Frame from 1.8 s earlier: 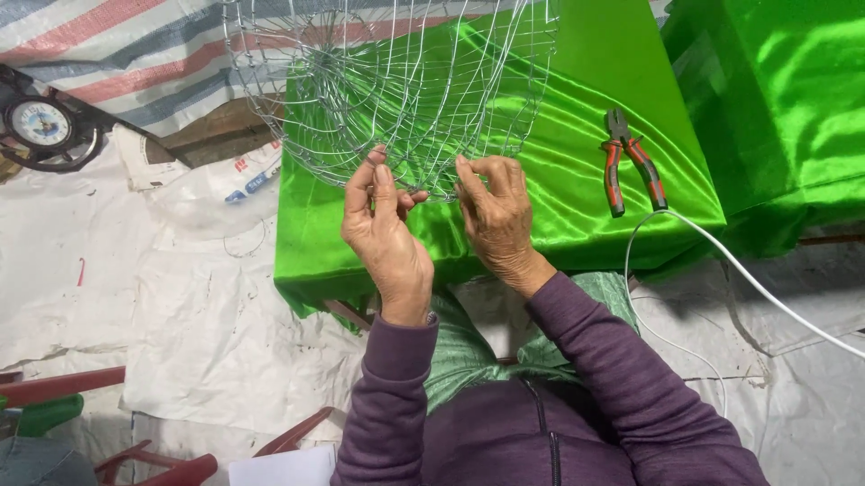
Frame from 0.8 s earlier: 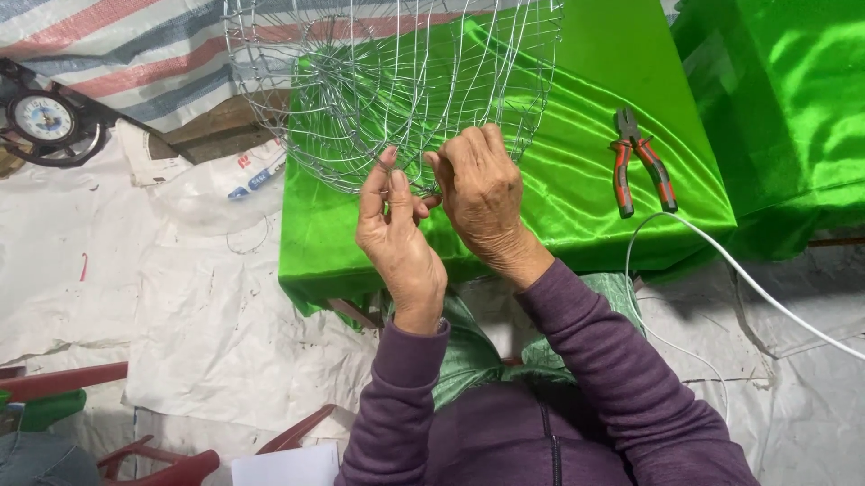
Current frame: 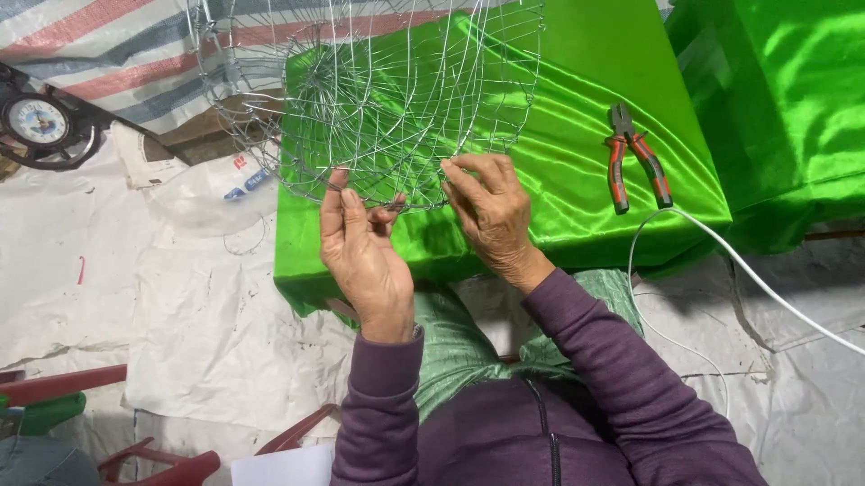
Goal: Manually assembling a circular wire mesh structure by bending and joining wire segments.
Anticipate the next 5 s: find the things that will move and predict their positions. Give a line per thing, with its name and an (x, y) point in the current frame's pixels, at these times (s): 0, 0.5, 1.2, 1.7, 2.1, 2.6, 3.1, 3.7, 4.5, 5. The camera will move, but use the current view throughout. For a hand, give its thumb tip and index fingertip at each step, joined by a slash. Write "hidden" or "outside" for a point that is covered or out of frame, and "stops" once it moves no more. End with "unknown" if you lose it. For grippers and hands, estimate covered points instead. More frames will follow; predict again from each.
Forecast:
round wire mesh basket: (365, 78) (352, 77) (346, 88) (345, 92) (344, 87) (367, 85) (360, 82) (351, 84) (356, 89) (366, 87)
left hand: (344, 196)/(336, 171) (321, 210)/(314, 187) (316, 222)/(311, 201) (316, 221)/(313, 201) (315, 226)/(309, 208) (379, 207)/(341, 188) (383, 207)/(342, 205) (349, 212)/(313, 217) (344, 219)/(308, 218) (355, 218)/(321, 221)
right hand: (446, 182)/(442, 167) (515, 143)/(524, 125) (435, 214)/(456, 181) (438, 209)/(455, 195) (458, 202)/(473, 165) (425, 212)/(452, 159) (426, 210)/(440, 182) (470, 162)/(449, 146) (456, 186)/(421, 172) (440, 167)/(452, 156)

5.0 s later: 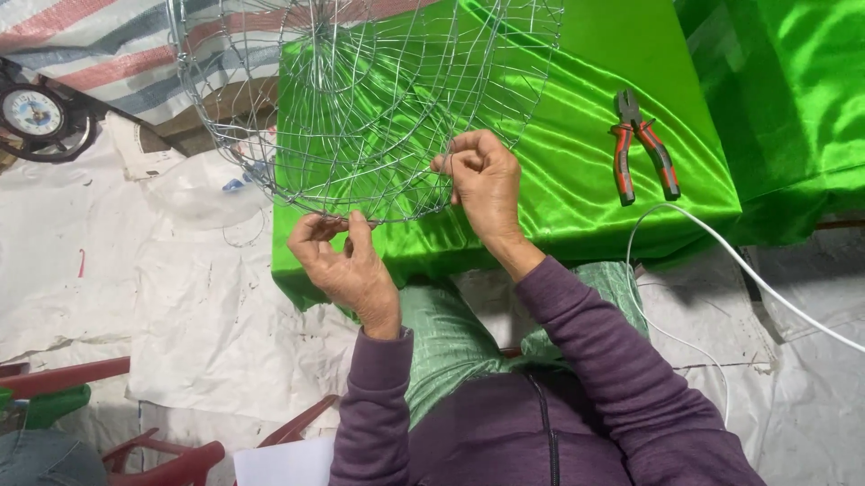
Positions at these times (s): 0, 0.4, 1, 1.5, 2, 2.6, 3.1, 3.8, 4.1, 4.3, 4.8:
round wire mesh basket: (362, 74) (367, 73) (381, 76) (388, 79) (405, 74) (415, 71) (438, 72) (460, 63) stops
left hand: (352, 210)/(318, 214) (349, 210)/(313, 214) (352, 201)/(309, 203) (427, 201)/(394, 217) (412, 190)/(388, 192) (402, 186)/(389, 174) (348, 175)/(337, 151) (423, 203)/(385, 188) (412, 193)/(402, 182) (400, 195)/(398, 190) (407, 195)/(395, 197)
right hand: (439, 157)/(452, 146) (452, 159)/(474, 153) (473, 153)/(475, 148) (476, 157)/(475, 156) (480, 148)/(474, 144) (517, 140)/(496, 152) (396, 130)/(386, 150) (474, 114)/(453, 126) (503, 133)/(476, 149) (507, 159)/(499, 170) (495, 163)/(486, 173)

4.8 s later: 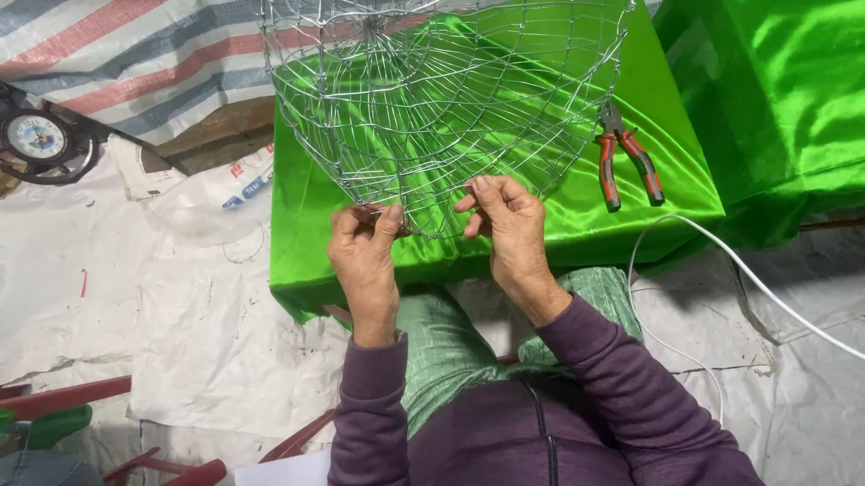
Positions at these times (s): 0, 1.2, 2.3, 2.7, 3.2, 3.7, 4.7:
round wire mesh basket: (439, 84) (413, 80) (402, 81) stops
right hand: (480, 175)/(472, 184) (415, 230)/(416, 192) (485, 127)/(499, 121) (482, 116)/(502, 89) (478, 124)/(505, 93) (490, 100)/(495, 100) (496, 89)/(513, 92)

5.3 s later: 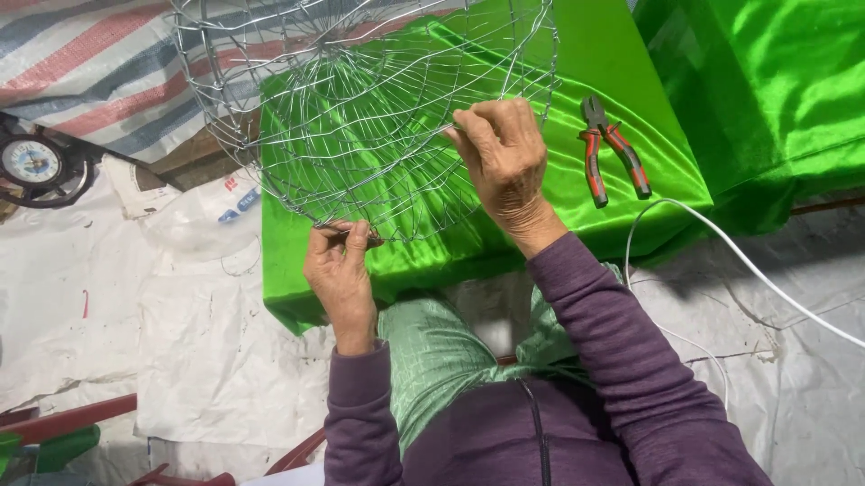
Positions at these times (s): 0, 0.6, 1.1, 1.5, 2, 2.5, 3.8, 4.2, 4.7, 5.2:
round wire mesh basket: (365, 92) (364, 91) (357, 87) (363, 125) (358, 135) (344, 136) (389, 77) (377, 76) (387, 69) (378, 82)
left hand: (365, 220)/(355, 226) (356, 226)/(351, 227) (351, 237)/(345, 236) (404, 322)/(418, 340) (87, 126)/(10, 27) (111, 59)/(108, 11) (206, 185)/(184, 157) (189, 162)/(191, 152) (183, 102)/(167, 36) (175, 141)/(144, 74)
right hand: (448, 121)/(458, 119) (564, 88)/(605, 53) (568, 40)/(559, 20) (534, 40)/(538, 27) (543, 61)/(529, 36) (593, 140)/(526, 117) outside (654, 82)/(592, 46) (624, 63)/(582, 38) (612, 67)/(575, 38)

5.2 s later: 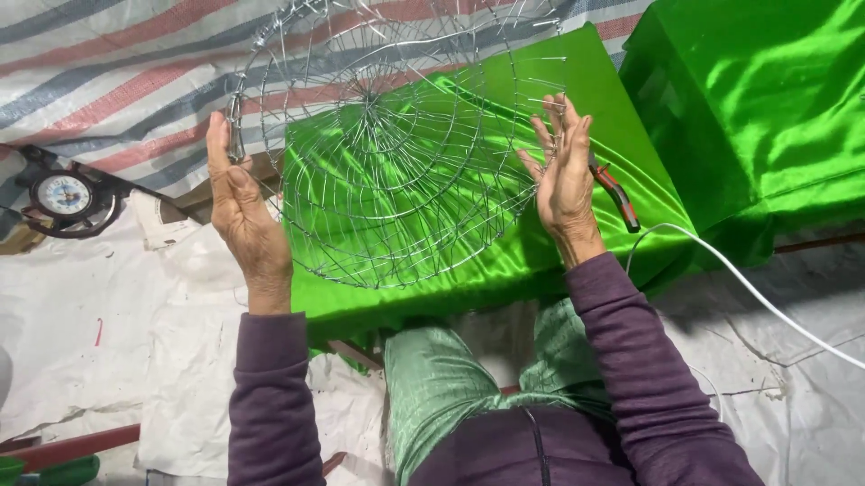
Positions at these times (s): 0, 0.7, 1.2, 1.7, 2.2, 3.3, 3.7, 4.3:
round wire mesh basket: (396, 128) (380, 134) (379, 135) (383, 145) (382, 157) (385, 158) (385, 159) (392, 155)
left hand: (228, 174)/(209, 121) (256, 191)/(211, 154) (245, 195)/(205, 162) (302, 180)/(280, 149) (317, 154)/(300, 148) (314, 168)/(310, 167) (330, 198)/(315, 164) (350, 228)/(334, 193)
right hand: (594, 118)/(563, 93) (482, 77)/(482, 33) (455, 106)/(454, 107) (461, 127)/(457, 128) (461, 153)/(458, 154) (381, 126)/(387, 142) (427, 141)/(427, 161) (448, 164)/(448, 172)

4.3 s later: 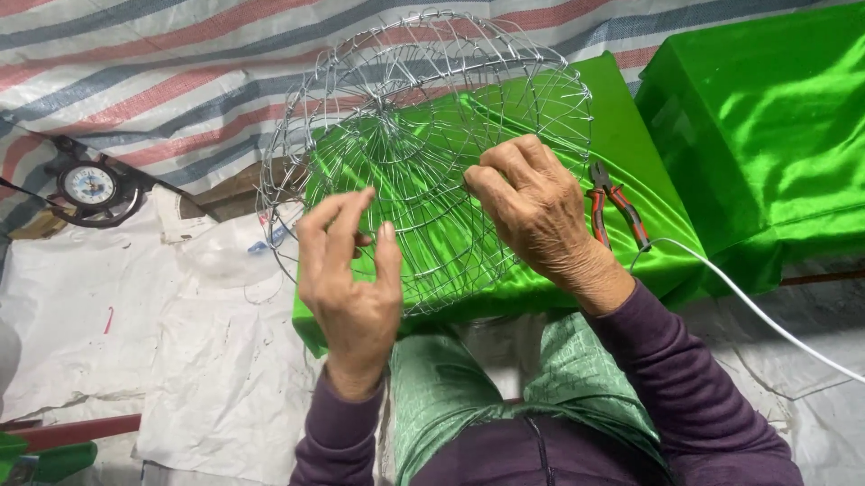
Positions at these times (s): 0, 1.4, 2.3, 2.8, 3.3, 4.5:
round wire mesh basket: (422, 162) (450, 137) (431, 162) (421, 184) (431, 202) (424, 202)
left hand: (379, 226)/(369, 193) (473, 197)/(451, 164) (452, 128)/(461, 94) (432, 176)/(445, 146) (457, 207)/(439, 192) (467, 224)/(446, 187)
right hand: (473, 173)/(473, 181) (534, 103)/(532, 101) (431, 157)/(435, 141) (425, 207)/(428, 196) (421, 265)/(422, 260) (547, 194)/(550, 192)

